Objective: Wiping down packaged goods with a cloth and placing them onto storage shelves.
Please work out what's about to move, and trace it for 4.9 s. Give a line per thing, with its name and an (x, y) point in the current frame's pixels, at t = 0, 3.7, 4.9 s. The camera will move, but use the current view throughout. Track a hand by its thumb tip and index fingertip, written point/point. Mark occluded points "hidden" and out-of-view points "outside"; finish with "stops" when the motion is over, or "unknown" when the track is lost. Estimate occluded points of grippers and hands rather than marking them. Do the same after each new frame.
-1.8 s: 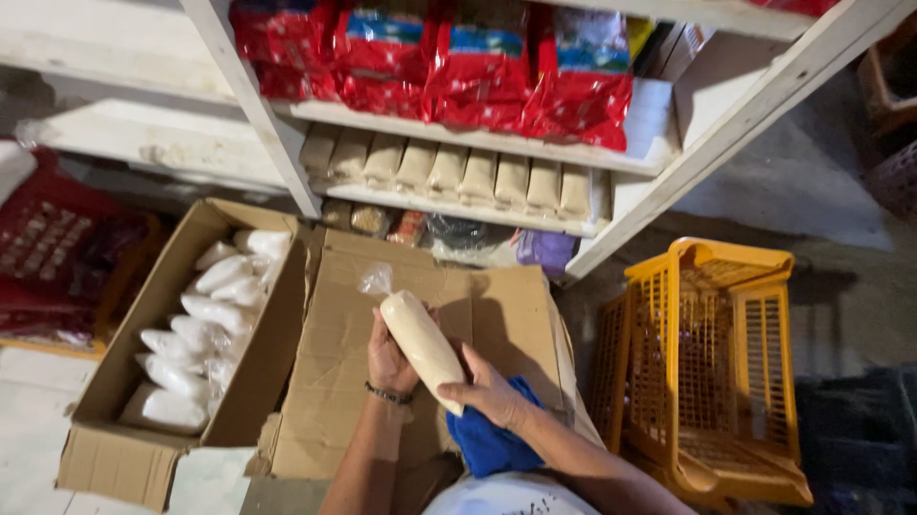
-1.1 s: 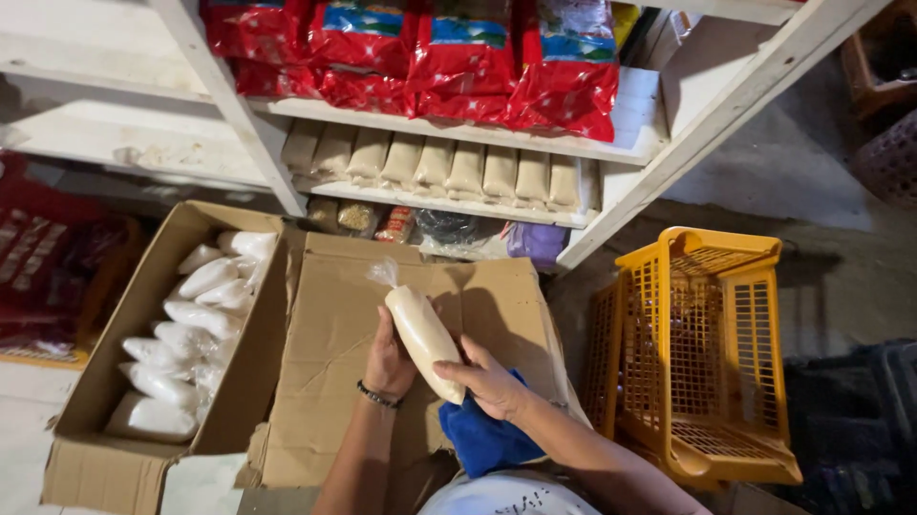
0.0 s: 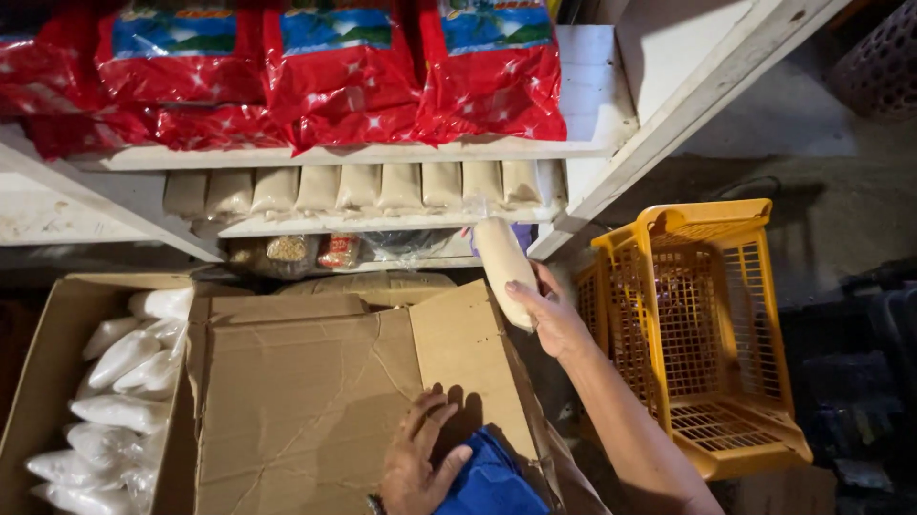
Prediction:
clear bag of beige sugar: (506, 269) hidden (572, 202)
flattened cardboard sheet: (358, 415) (339, 394) (360, 420)
left hand: (468, 450)/(452, 408) (455, 423)/(447, 434) (474, 470)/(471, 425)
right hand: (511, 285)/(517, 260) (541, 182)/(553, 165) (457, 339)/(465, 305)

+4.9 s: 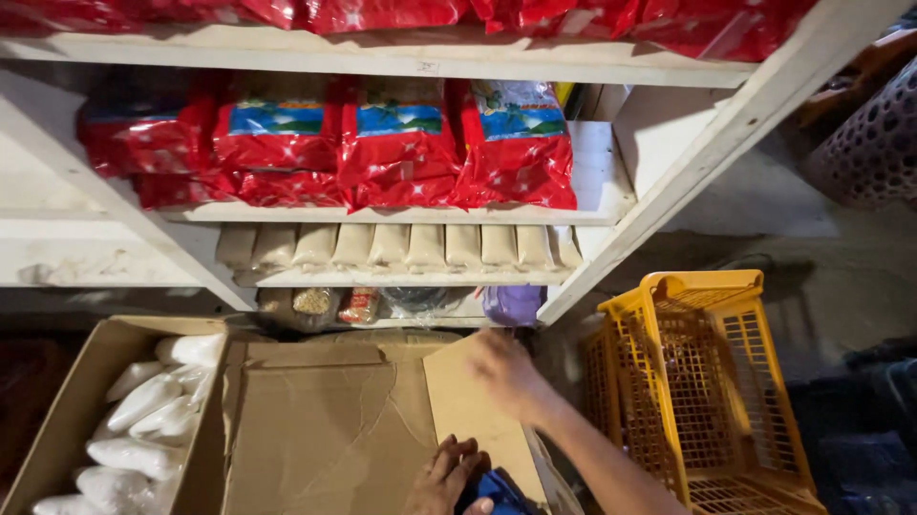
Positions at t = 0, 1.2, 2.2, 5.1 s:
blue cloth: (497, 495) outside outside (589, 471)
flattened cardboard sheet: (380, 443) outside outside (548, 415)
left hand: (485, 496)/(481, 453) outside outside (348, 418)/(354, 425)
right hand: (471, 366)/(478, 337) (470, 467)/(466, 427) outside (598, 473)/(585, 462)

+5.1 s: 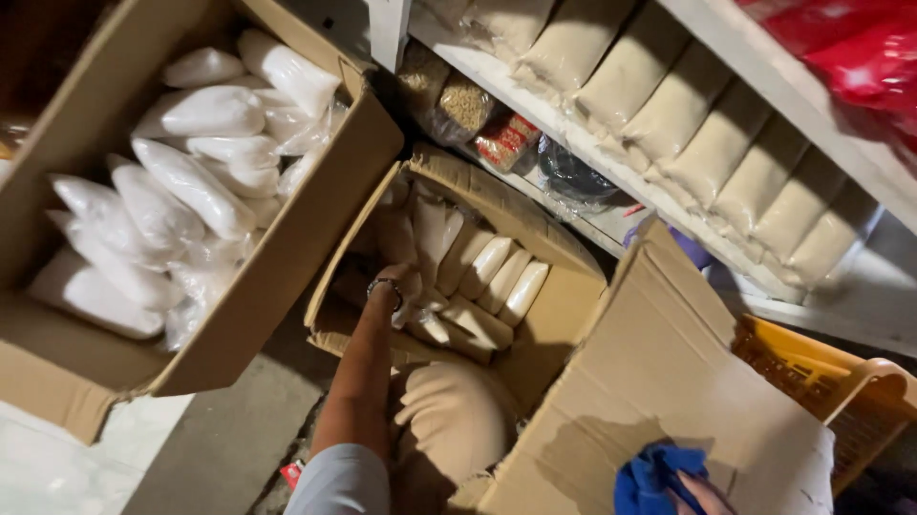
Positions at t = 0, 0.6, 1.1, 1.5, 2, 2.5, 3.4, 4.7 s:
clear bag of beige sugar: hidden (409, 299) (543, 503) outside outside outside outside (609, 512)
blue cloth: (661, 481) outside outside outside outside outside outside outside
flattened cardboard sheet: (666, 415) outside outside outside outside outside stops
left hand: (421, 265)/(419, 273) (426, 351)/(435, 306) outside/(554, 484) outside/(561, 506) outside/(644, 496) outside/(643, 479) outside outside/(654, 470)
right hand: (673, 492)/(664, 471) outside outside (841, 502)/(810, 446) (720, 490)/(751, 437) outside outside/(795, 498) outside/(601, 475)

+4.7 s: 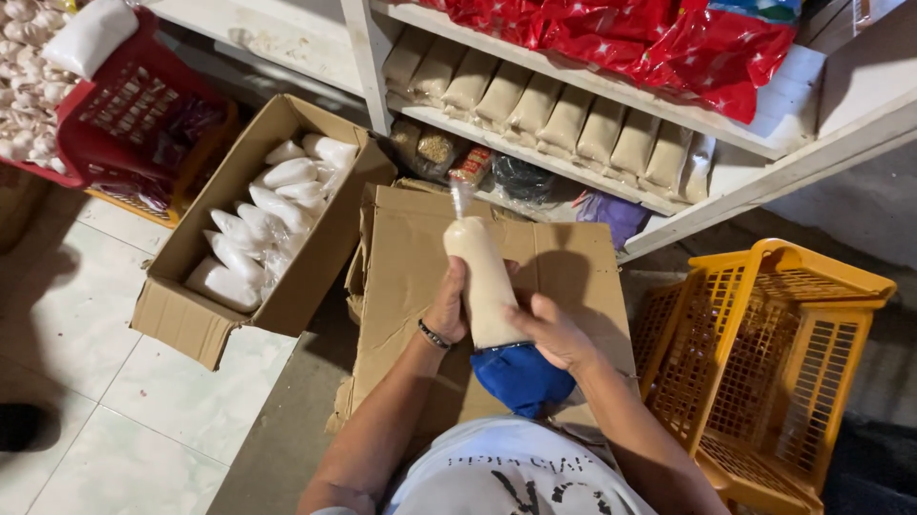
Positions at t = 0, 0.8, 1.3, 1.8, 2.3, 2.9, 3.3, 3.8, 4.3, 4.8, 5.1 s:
clear bag of beige sugar: (483, 283) (502, 289) (503, 297) (519, 311) (541, 320) (537, 331) (546, 306) (546, 308) (561, 298) (557, 281) (588, 271)
left hand: (451, 261)/(498, 252) (496, 281)/(509, 255) (509, 307)/(515, 271) (523, 338)/(540, 299) (527, 366)/(552, 331) (527, 375)/(556, 340) (539, 359)/(558, 299) (541, 357)/(558, 303) (542, 359)/(560, 306) (545, 345)/(558, 300) (547, 346)/(560, 312)
right hand: (508, 314)/(502, 301) (500, 337)/(497, 307) (556, 290)/(554, 275) (520, 259)/(506, 256) (564, 279)/(547, 280) (554, 302)/(542, 300) (578, 247)/(554, 249) (562, 278)/(546, 251) (578, 259)/(578, 243) (543, 277)/(584, 235) (584, 255)/(620, 226)

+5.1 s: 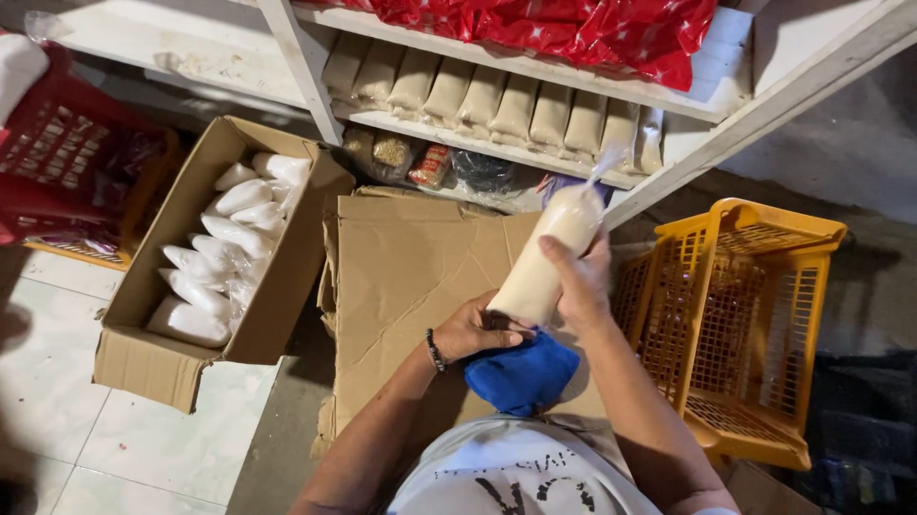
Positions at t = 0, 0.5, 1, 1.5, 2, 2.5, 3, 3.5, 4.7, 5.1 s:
clear bag of beige sugar: (547, 259) (565, 251) (524, 242) (544, 246) (526, 267) (516, 294) (519, 312) (523, 297) (517, 290) (512, 294)
left hand: (517, 338)/(527, 303) (495, 297)/(501, 307) (510, 314)/(517, 307) (490, 297)/(506, 294) (508, 322)/(515, 287) (519, 346)/(524, 298) (513, 358)/(528, 316) (517, 330)/(525, 283) (504, 303)/(515, 273) (503, 295)/(516, 275)
right hand: (540, 244)/(572, 210) (561, 229)/(590, 204) (530, 225)/(562, 198) (550, 229)/(577, 194) (526, 244)/(548, 208) (506, 285)/(510, 246) (529, 298)/(509, 284) (546, 249)/(527, 250) (531, 229)/(516, 230) (527, 212)/(517, 222)

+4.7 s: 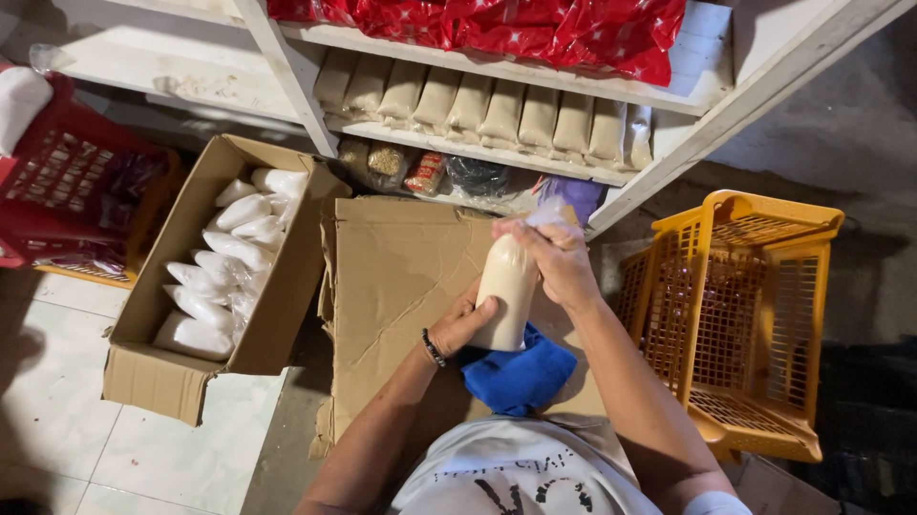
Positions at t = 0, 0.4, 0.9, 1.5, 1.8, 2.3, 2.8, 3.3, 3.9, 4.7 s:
clear bag of beige sugar: (507, 290) (504, 295) (506, 302) (498, 289) (501, 292) (503, 293) (480, 271) (467, 282) (468, 285) (491, 279)
left hand: (495, 304)/(507, 274) (494, 296)/(508, 277) (498, 303)/(515, 282) (473, 281)/(498, 279) (473, 283)/(499, 276) (478, 287)/(499, 282) (458, 275)/(481, 272) (453, 269)/(464, 251) (450, 268)/(466, 244) (454, 267)/(476, 239)
right hand: (517, 230)/(502, 231) (515, 213)/(507, 224) (516, 225)/(506, 233) (486, 289)/(514, 247) (487, 279)/(519, 233) (493, 265)/(516, 228) (473, 305)/(498, 261) (471, 314)/(488, 304) (467, 316)/(485, 296) (477, 325)/(500, 269)

